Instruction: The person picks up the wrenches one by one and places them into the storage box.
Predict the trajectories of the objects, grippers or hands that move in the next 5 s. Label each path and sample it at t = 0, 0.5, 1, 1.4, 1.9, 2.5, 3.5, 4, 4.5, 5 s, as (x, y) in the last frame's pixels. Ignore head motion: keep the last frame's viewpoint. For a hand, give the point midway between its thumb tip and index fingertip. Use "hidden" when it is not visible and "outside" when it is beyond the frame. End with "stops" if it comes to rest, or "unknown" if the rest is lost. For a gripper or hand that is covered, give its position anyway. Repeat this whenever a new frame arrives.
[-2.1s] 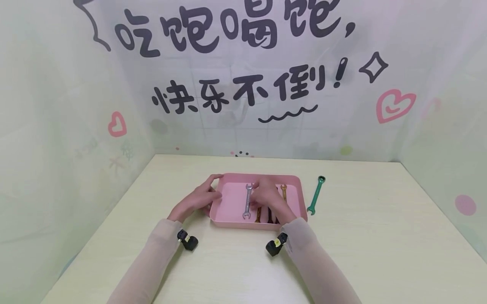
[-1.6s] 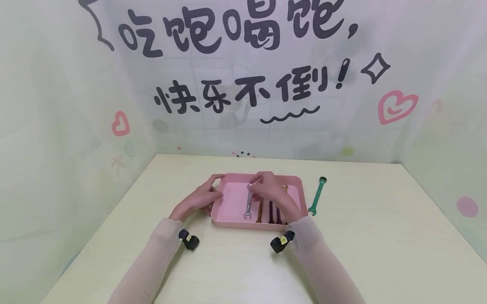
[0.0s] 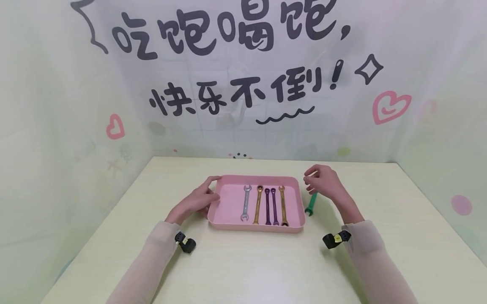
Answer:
green combination wrench: (314, 197) (314, 196) (314, 196) (321, 199) (324, 198) (328, 197) (325, 190) (320, 185) (316, 184) (312, 183)
right hand: (298, 177) (307, 189) (306, 199) (312, 199) (315, 199) (320, 198) (315, 186) (310, 182) (306, 179) (302, 179)

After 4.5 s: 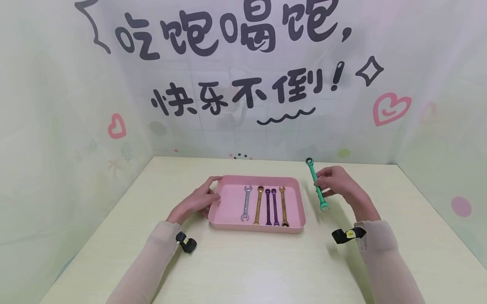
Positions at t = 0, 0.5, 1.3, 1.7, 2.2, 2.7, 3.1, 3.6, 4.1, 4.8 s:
green combination wrench: (317, 184) (312, 183) (306, 184) (298, 185) (281, 188) (258, 192) (244, 196) (234, 201) stops
right hand: (307, 180) (302, 180) (296, 180) (289, 181) (272, 184) (249, 187) (237, 192) (226, 198) (225, 197) (227, 190)

